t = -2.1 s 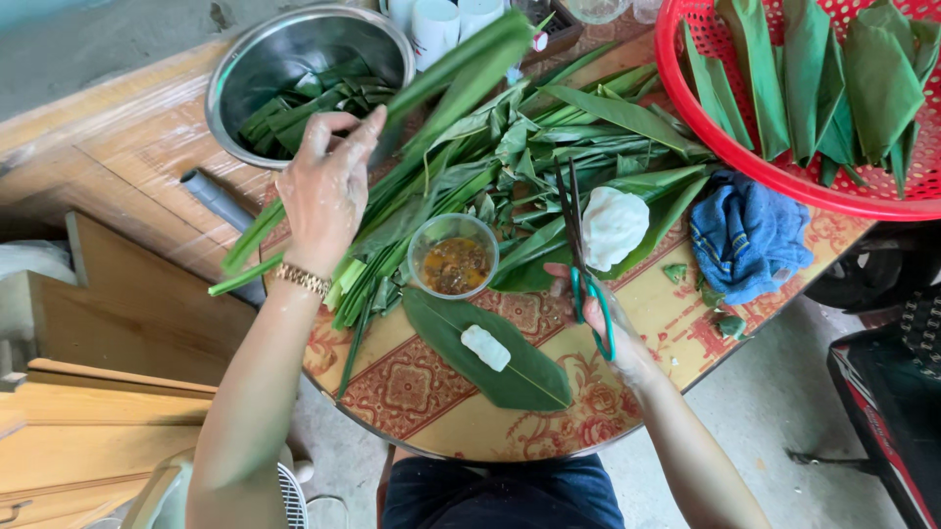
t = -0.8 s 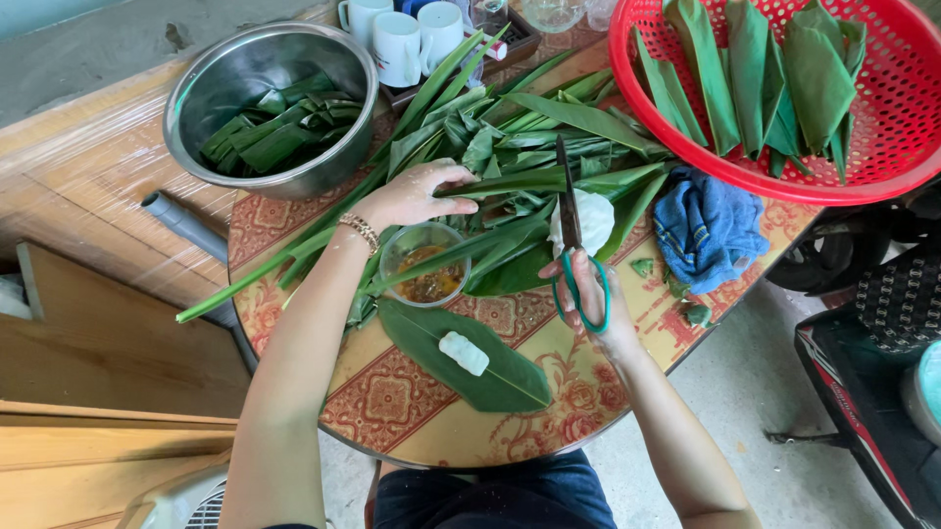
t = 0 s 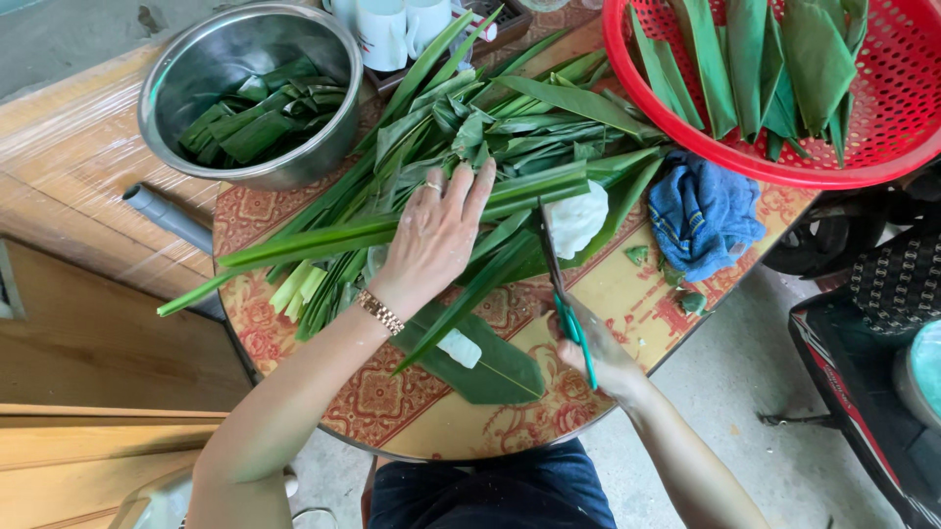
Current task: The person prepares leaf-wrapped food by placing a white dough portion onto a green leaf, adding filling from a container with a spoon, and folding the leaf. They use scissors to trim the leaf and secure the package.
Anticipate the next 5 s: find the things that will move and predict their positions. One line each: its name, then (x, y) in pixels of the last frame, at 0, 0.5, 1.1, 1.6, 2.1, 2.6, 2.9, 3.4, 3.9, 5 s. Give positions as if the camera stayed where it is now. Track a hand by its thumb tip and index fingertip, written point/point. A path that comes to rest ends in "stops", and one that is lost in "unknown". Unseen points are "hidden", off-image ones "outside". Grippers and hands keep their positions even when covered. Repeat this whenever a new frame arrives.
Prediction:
teal-handled scissors: (560, 294) (554, 274) (542, 287) (537, 274) (541, 279) (530, 276) (531, 276) (545, 267) (539, 289) (529, 290)
bunch of long pandan leaves with pale stems: (412, 225) (440, 248) (400, 214) (431, 241) (408, 215) (463, 225) (464, 225) (465, 226) (417, 194) (431, 189)
left hand: (464, 217)/(486, 159) (452, 277)/(450, 207) (371, 235)/(373, 227) (407, 257)/(403, 247) (404, 227)/(404, 227) (462, 234)/(452, 221) (459, 237)/(450, 221) (450, 248)/(448, 228) (395, 219)/(393, 205) (416, 212)/(422, 187)
right hand: (555, 352)/(539, 304) (554, 290)/(539, 298) (551, 350)/(523, 305) (530, 308)/(521, 279) (548, 331)/(524, 301) (526, 313)/(516, 282) (532, 322)/(518, 280) (543, 285)/(535, 293) (544, 355)/(521, 290) (531, 353)/(518, 282)

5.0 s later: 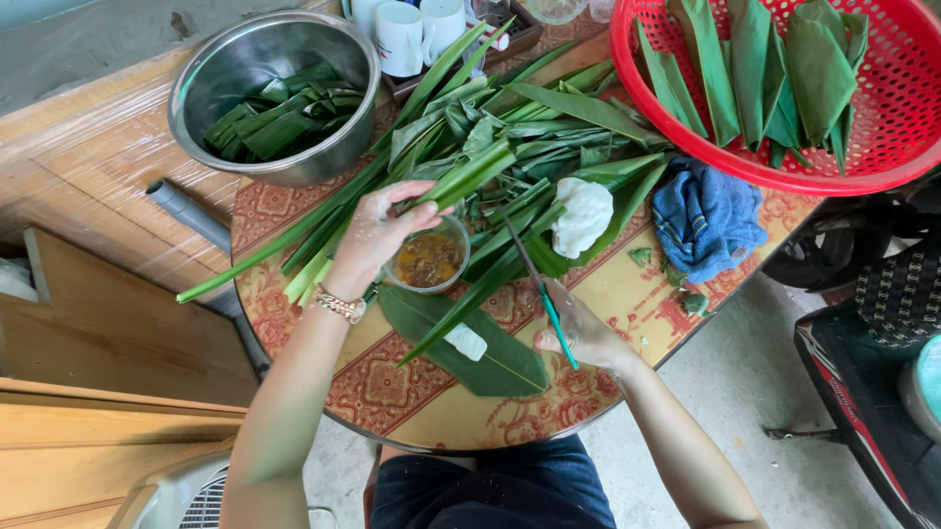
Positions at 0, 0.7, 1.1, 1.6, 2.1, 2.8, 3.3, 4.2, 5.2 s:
teal-handled scissors: (540, 285) (540, 267) (526, 265) (468, 221) (602, 234) (621, 278) (548, 271) (505, 240) (557, 251)
bunch of long pandan leaves with pale stems: (448, 185) (464, 189) (463, 186) (393, 173) (499, 178) hidden hidden hidden hidden
dark green tapered pandan leaves: (478, 292) (478, 292) (478, 292) (478, 292) (478, 292) (497, 236) (471, 219) (380, 180) (472, 226)
left hand: (433, 206)/(439, 184) (465, 202)/(459, 179) (466, 194)/(460, 184) (394, 181)/(386, 174) (502, 176)/(502, 162) (490, 225)/(488, 221) (446, 226)/(444, 212) (379, 194)/(373, 173) (431, 250)/(433, 236)
right hand: (539, 345)/(529, 278) (541, 303)/(529, 284) (519, 307)/(507, 269) (464, 237)/(472, 261) (609, 259)/(579, 260) (610, 328)/(590, 294) (553, 328)/(527, 280) (508, 294)/(493, 238) (553, 265)/(542, 278)

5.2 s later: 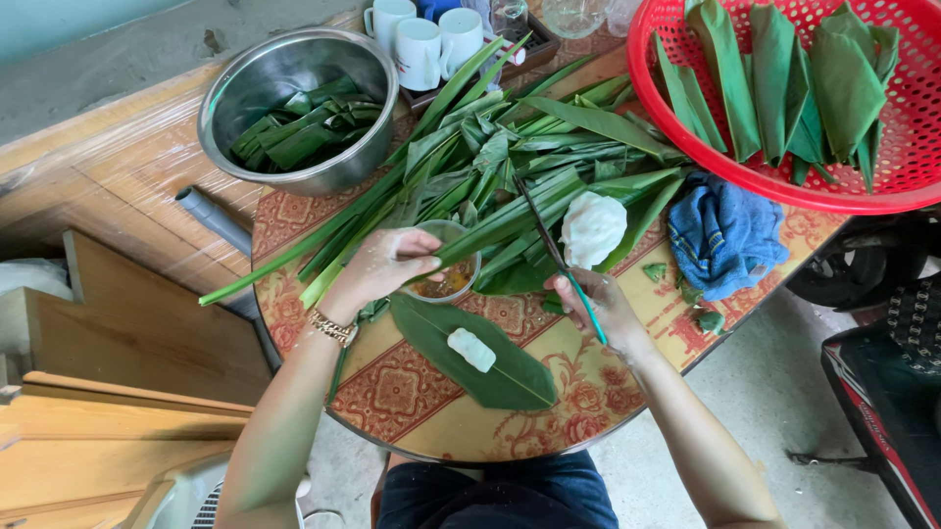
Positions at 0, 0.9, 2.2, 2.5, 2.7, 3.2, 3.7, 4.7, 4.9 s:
teal-handled scissors: (562, 264) (542, 274) (546, 272) (532, 275) (534, 274) (660, 219) stops
dark green tapered pandan leaves: (478, 238) (494, 221) (499, 228) (500, 228) (496, 225) (525, 240) (525, 240) hidden hidden
broad green wrapping leaf: (473, 353) (473, 353) (473, 353) (473, 353) (473, 353) (473, 353) (473, 353) (493, 371) (495, 372)
left hand: (437, 261)/(440, 247) (454, 236)/(453, 222) (476, 237)/(473, 225) (482, 233)/(479, 224) (477, 228)/(473, 219) (397, 185)/(384, 162) (466, 348)/(467, 337) (498, 387)/(498, 357) (500, 391)/(501, 361)
right hand: (558, 279)/(549, 291) (541, 310)/(527, 284) (550, 308)/(535, 291) (532, 305)/(523, 299) (539, 295)/(530, 312) (649, 243)/(663, 241) (616, 278)/(618, 269) (516, 393)/(508, 381) (515, 394)/(507, 383)

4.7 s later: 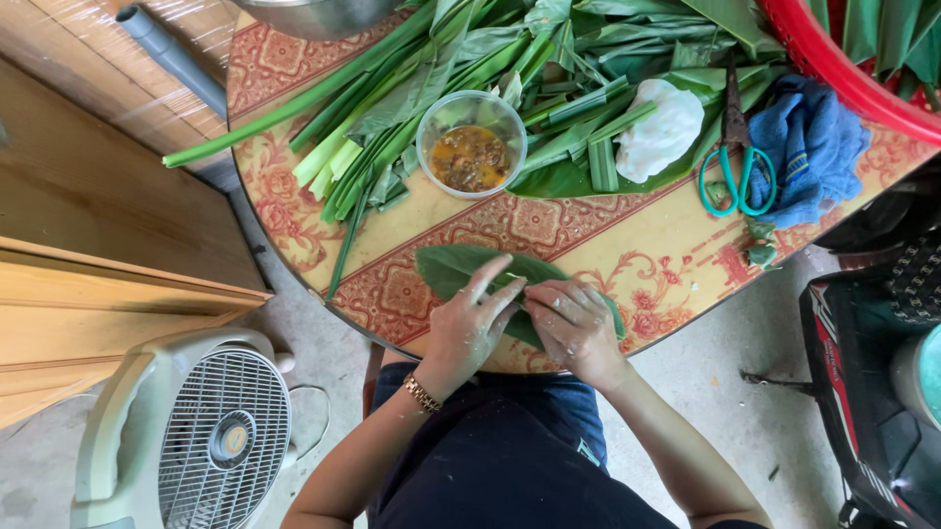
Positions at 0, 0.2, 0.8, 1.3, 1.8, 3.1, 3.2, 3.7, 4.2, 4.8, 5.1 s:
broad green wrapping leaf: (518, 294) (519, 295) (527, 298) (528, 302) stops
left hand: (514, 309)/(521, 277) (516, 313)/(522, 282) (518, 312)/(524, 299) (523, 311)/(526, 297) (532, 303)/(533, 278) (525, 309)/(537, 289) (526, 306)/(536, 289) (528, 313)/(537, 286) (529, 309)/(530, 299) (521, 312)/(515, 304) (512, 303)/(502, 296)
right hand: (535, 317)/(530, 305) (533, 318)/(528, 306) (540, 331)/(533, 316) (572, 295)/(569, 292) (555, 289)/(554, 282) (540, 345)/(543, 318) (554, 350)/(547, 326) (545, 329)/(550, 299) (568, 304)/(568, 273) (562, 312)/(563, 301) (571, 302)/(575, 297)

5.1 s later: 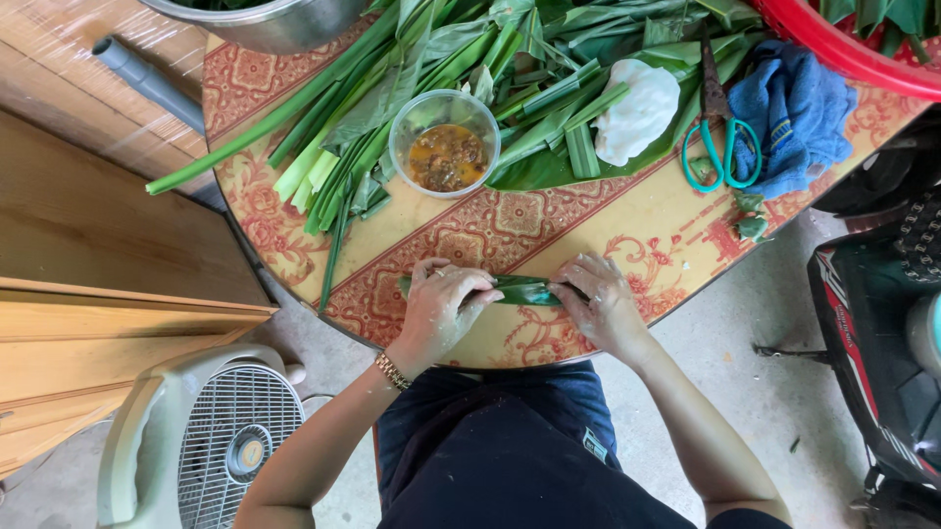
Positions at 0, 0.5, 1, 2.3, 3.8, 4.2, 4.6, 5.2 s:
broad green wrapping leaf: (510, 289) (509, 291) (506, 293) (507, 303) (510, 298) (513, 307) (516, 295) (503, 253)
left hand: (496, 295)/(485, 289) (481, 287)/(486, 272) (482, 323)/(498, 287) (478, 305)/(470, 298) (503, 304)/(483, 294) (496, 314)/(485, 299) (483, 289)/(477, 282) (488, 234)/(500, 212)
right hand: (555, 289)/(559, 284) (553, 289)/(551, 278) (552, 292)/(551, 277) (540, 310)/(537, 285) (540, 292)/(552, 281) (545, 287)/(554, 278) (551, 273)/(559, 277) (507, 246)/(501, 273)

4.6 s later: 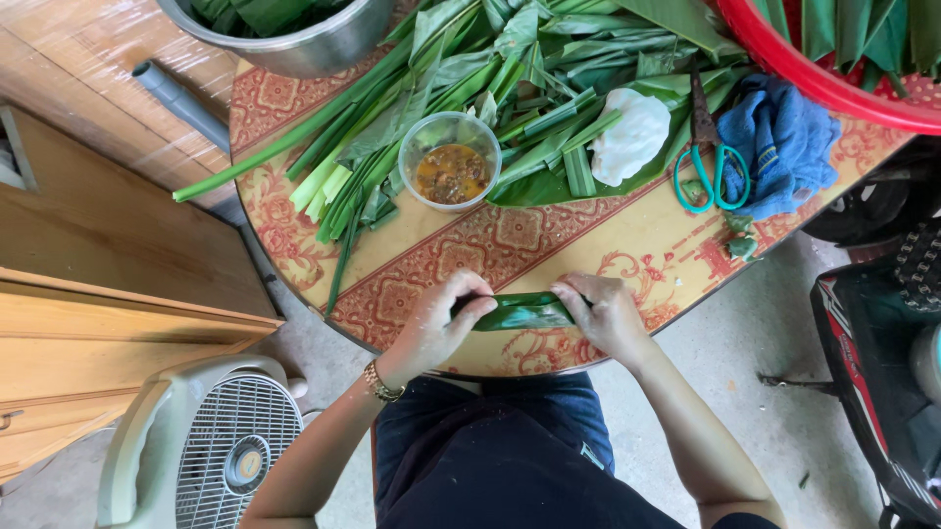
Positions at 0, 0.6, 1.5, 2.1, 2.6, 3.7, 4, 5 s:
broad green wrapping leaf: (522, 310) (511, 269) (535, 265) (534, 269) (541, 246) (543, 257) (543, 260) (532, 275)
left hand: (490, 303)/(485, 296) (497, 250)/(508, 230) (487, 270)/(490, 244) (490, 273)/(491, 255) (498, 272)/(496, 252) (520, 319)/(527, 288) (519, 317)/(532, 283) (505, 339)/(520, 312)
right hand: (556, 290)/(563, 295) (514, 264)/(508, 289) (591, 199)/(582, 195) (570, 246)/(571, 242) (531, 254)/(543, 236) (551, 239)/(557, 230) (585, 216)/(586, 209) (581, 216)/(582, 211)

